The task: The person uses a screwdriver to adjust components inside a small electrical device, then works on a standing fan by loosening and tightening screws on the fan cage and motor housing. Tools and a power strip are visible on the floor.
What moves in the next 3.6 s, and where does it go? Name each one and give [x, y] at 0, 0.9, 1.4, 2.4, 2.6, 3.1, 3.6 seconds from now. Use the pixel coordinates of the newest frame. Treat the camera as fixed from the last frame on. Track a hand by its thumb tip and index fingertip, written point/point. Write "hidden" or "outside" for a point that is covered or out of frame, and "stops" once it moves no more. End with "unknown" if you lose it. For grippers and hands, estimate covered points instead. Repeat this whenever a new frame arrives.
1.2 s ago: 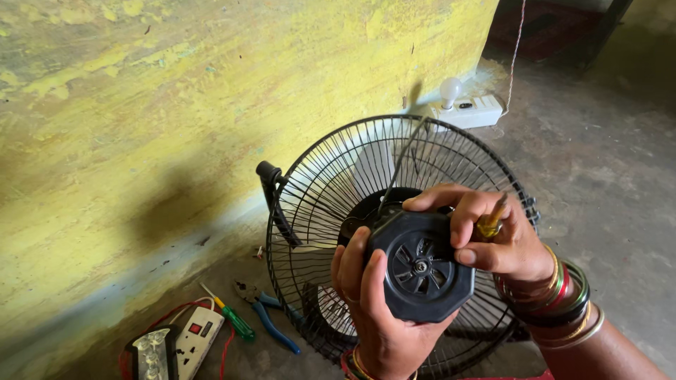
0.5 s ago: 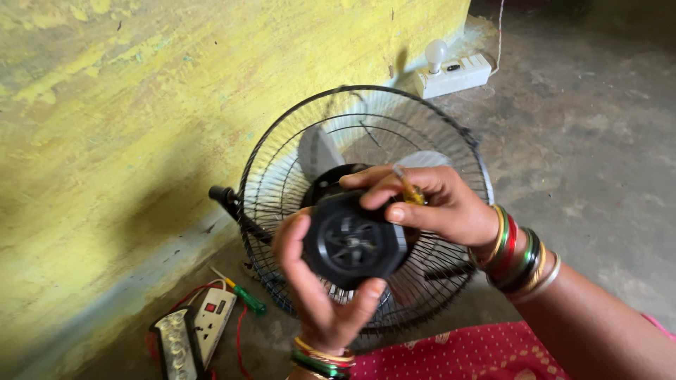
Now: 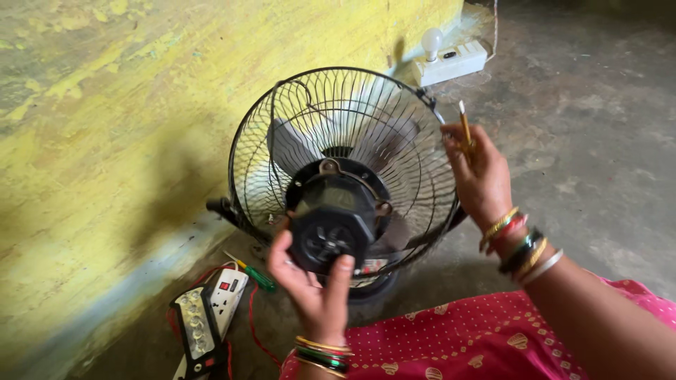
black table fan with wire cage: [338, 188] [360, 196] [373, 192] [366, 199] stops
yellow-handled screwdriver: [467, 137] [484, 209] [478, 277] [456, 273] [454, 270] [453, 273] [447, 267]
left hand: [346, 258]/[286, 232] [404, 270]/[360, 229] [405, 281]/[400, 223] [409, 266]/[416, 202] [406, 267]/[417, 202] [404, 269]/[415, 203] [409, 264]/[414, 203]
right hand: [451, 147]/[451, 134] [494, 225]/[497, 202] [488, 294]/[483, 271] [467, 296]/[463, 278] [471, 299]/[462, 278] [469, 301]/[460, 279] [461, 259]/[444, 265]

